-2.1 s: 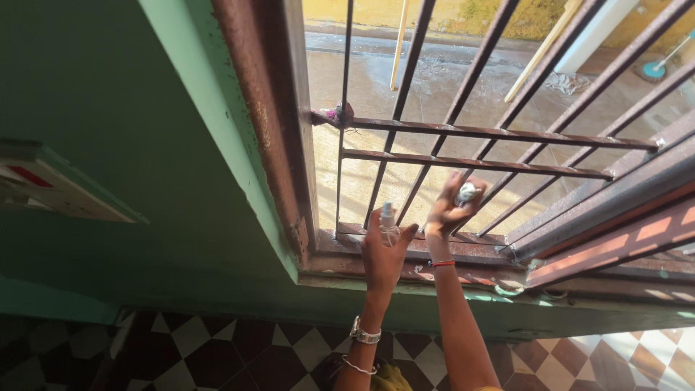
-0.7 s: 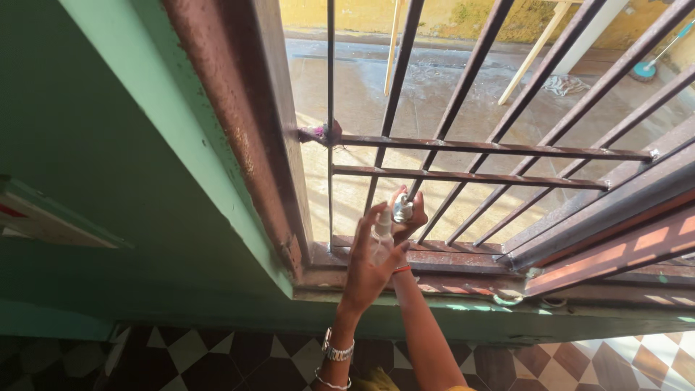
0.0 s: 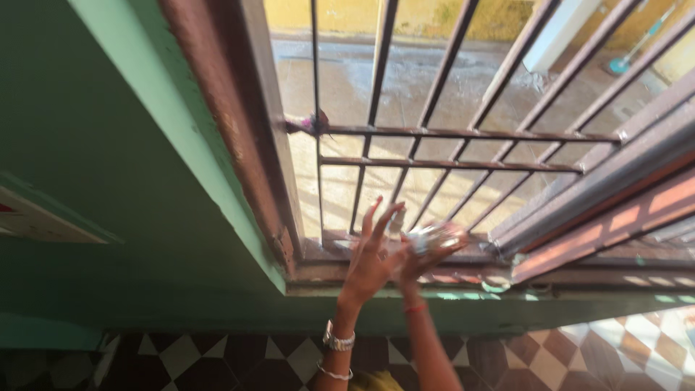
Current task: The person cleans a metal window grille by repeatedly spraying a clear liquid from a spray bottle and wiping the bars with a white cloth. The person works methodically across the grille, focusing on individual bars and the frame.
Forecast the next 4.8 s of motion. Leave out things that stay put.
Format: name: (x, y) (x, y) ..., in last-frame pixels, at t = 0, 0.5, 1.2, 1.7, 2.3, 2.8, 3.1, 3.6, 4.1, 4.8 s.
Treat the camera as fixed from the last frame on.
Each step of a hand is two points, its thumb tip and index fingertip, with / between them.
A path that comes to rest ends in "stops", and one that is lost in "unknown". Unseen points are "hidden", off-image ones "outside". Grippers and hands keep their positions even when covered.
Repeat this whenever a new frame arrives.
clear spray bottle: (390, 239) (389, 242) (400, 240) (394, 244) (400, 242) (432, 244) (420, 244) (417, 239) (407, 235) (400, 240)
crumpled white cloth: (426, 238) (425, 210) (479, 209) (465, 200) (451, 256) (486, 212) (475, 224) (448, 247) (438, 254) (409, 242)
left hand: (408, 248)/(398, 203) (407, 253)/(399, 206) (419, 253)/(415, 204) (415, 251)/(405, 203) (416, 250)/(408, 204) (447, 254)/(446, 208) (435, 258)/(431, 216) (437, 253)/(433, 206) (428, 244)/(419, 200) (420, 244)/(408, 200)
right hand: (414, 232)/(446, 232) (416, 202)/(418, 206) (456, 201)/(476, 196) (460, 187)/(458, 189) (446, 246)/(471, 235) (486, 207)/(502, 205) (477, 219)/(474, 220) (444, 240)/(476, 230) (431, 248)/(457, 233) (400, 245)/(410, 227)

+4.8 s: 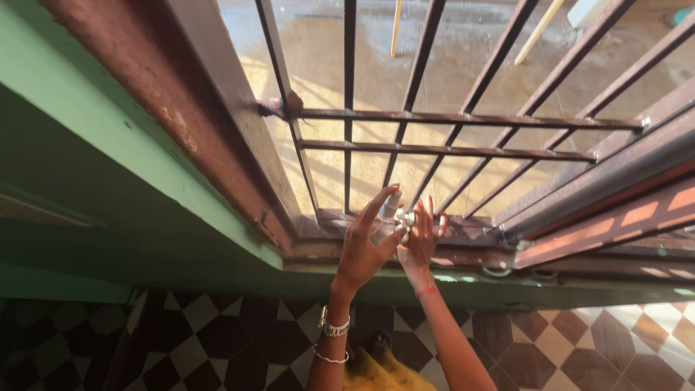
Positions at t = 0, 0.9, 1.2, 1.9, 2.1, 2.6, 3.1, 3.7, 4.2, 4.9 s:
clear spray bottle: (382, 226) (343, 216) (334, 217) (335, 220) (326, 224) (319, 230) (339, 226) (337, 226) (338, 229) (324, 230)
crumpled white cloth: (406, 220) (383, 246) (375, 220) (455, 244) (460, 232) (337, 199) (447, 221) (399, 219) (391, 159) (372, 175)
left hand: (405, 230)/(393, 183) (367, 219)/(347, 176) (359, 220)/(337, 176) (358, 222)/(337, 181) (351, 226)/(328, 186) (342, 235)/(327, 193) (362, 232)/(350, 189) (355, 232)/(347, 186) (358, 239)/(347, 191) (347, 236)/(334, 187)
right hand: (397, 224)/(407, 205) (384, 255)/(388, 225) (364, 222)/(367, 207) (448, 240)/(451, 232) (452, 224)/(466, 215) (323, 233)/(322, 224) (441, 221)/(448, 221) (399, 235)/(392, 222) (393, 165)/(390, 160) (382, 194)/(375, 180)

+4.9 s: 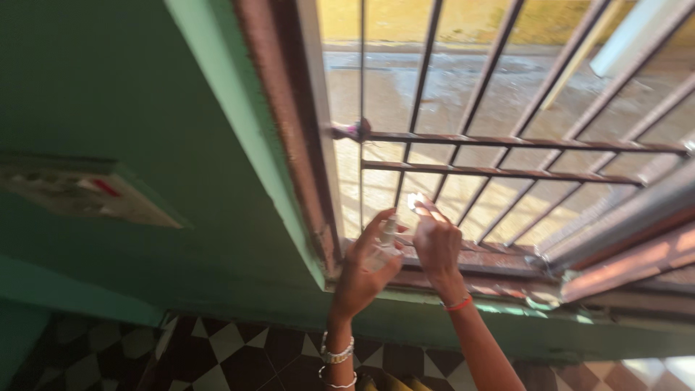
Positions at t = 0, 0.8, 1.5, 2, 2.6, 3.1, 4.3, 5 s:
clear spray bottle: (381, 250) (361, 246) (399, 243) (387, 242) (406, 263) (422, 306) (440, 288) (454, 285)
crumpled white cloth: (417, 203) (408, 184) (429, 217) (421, 235) (463, 215) (452, 225) (533, 229) (497, 234)
left hand: (402, 257)/(392, 210) (386, 250)/(371, 208) (422, 252)/(412, 204) (413, 247)/(397, 202) (430, 270)/(416, 223) (449, 310)/(429, 263) (466, 296)/(443, 251) (479, 289)/(455, 243)
right hand: (426, 222)/(420, 208) (400, 171)/(402, 178) (413, 215)/(429, 206) (417, 226)/(423, 227) (455, 198)/(456, 203) (438, 215)/(443, 215) (527, 219)/(532, 216) (491, 224)/(497, 228)

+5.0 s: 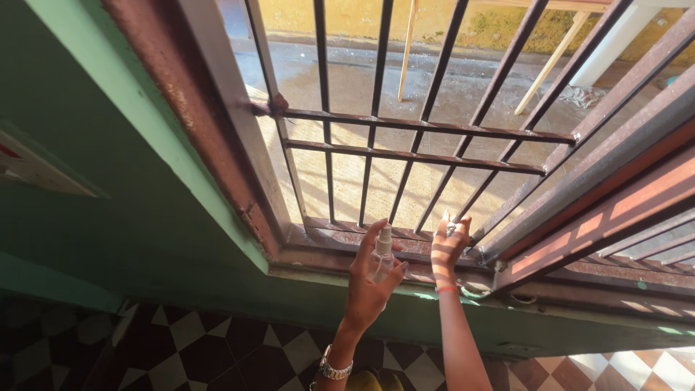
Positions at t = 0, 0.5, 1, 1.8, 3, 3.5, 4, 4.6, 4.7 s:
clear spray bottle: (381, 262) (373, 282) (381, 278) (369, 270) (370, 260) (357, 260) (325, 242) (319, 235) (315, 237)
crumpled white cloth: (452, 227) (454, 188) (455, 177) (430, 221) (404, 215) (393, 250) (388, 190) (380, 219) (373, 223)
left hand: (405, 268)/(385, 223) (398, 283)/(375, 239) (409, 279)/(384, 235) (394, 270)/(369, 231) (390, 268)/(371, 223) (379, 263)/(357, 221) (348, 241)/(320, 204) (342, 233)/(312, 195) (337, 230)/(306, 191)
right hand: (447, 217)/(453, 221) (439, 180)/(454, 177) (439, 173)/(453, 172) (421, 215)/(428, 217) (395, 214)/(410, 207) (385, 246)/(395, 235) (380, 174)/(380, 177) (373, 215)/(374, 219) (368, 229)/(369, 223)

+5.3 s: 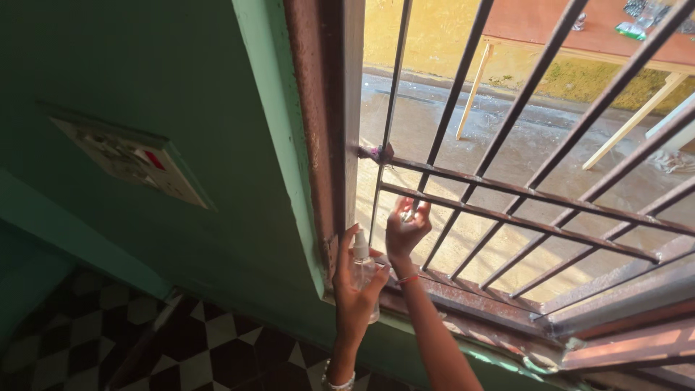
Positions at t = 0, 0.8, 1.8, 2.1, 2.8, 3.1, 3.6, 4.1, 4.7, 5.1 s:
clear spray bottle: (365, 272) (404, 309) (472, 314) (509, 323) (530, 328) (549, 362) (572, 370) (554, 353) (511, 322) (511, 324)
crumpled white cloth: (408, 215) (415, 273) (410, 279) (433, 229) (439, 224) (396, 265) (411, 256) (429, 287) (466, 230) (452, 241)
left hand: (386, 267)/(358, 225) (422, 306)/(405, 257) (414, 268)/(399, 243) (429, 220)/(421, 210) (452, 220)/(439, 214) (416, 262)/(409, 258) (420, 263)/(411, 248) (432, 292)/(428, 273) (478, 224)/(471, 216) (464, 235)/(457, 235)
right hand: (402, 196)/(409, 199) (435, 265)/(409, 251) (493, 308)/(460, 288) (535, 318)/(497, 296) (536, 328)/(531, 293) (567, 371)/(561, 320) (621, 380)/(645, 320) (600, 353)/(602, 297) (492, 303)/(539, 280) (508, 300)/(551, 273)

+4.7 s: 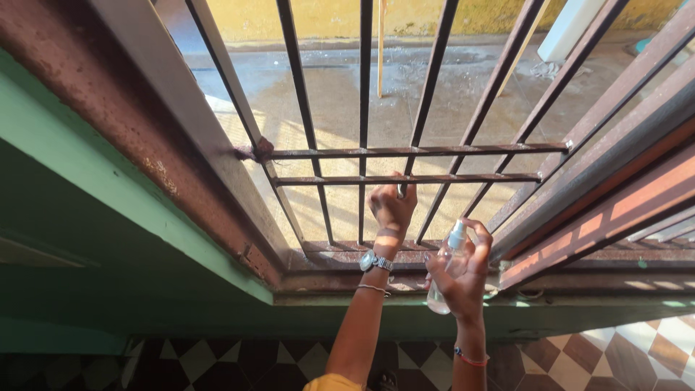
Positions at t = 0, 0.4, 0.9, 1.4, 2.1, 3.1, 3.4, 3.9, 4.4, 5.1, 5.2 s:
clear spray bottle: (448, 269) (446, 273) (480, 292) (478, 284) (492, 272) (535, 301) (529, 313) (535, 309) (497, 332) outside outside
crumpled white cloth: (400, 191) (393, 205) (385, 224) (402, 210) (435, 183) (416, 210) (411, 229) (415, 251) stops
left hand: (408, 182)/(401, 176) (401, 196)/(395, 198) (387, 236)/(399, 220) (387, 243)/(380, 225) (448, 167)/(433, 166) (423, 202)/(419, 206) (421, 226)/(411, 219) (414, 248)/(405, 223) stops
right hand: (428, 258)/(464, 222) (437, 251)/(470, 213) (463, 277)/(518, 225) (462, 265)/(510, 226) (477, 254)/(529, 217) (517, 281)/(573, 254) (511, 297)/(563, 267) (526, 282)/(567, 280) (484, 312)/(524, 304) (481, 362)/(534, 370) (489, 363)/(543, 375)

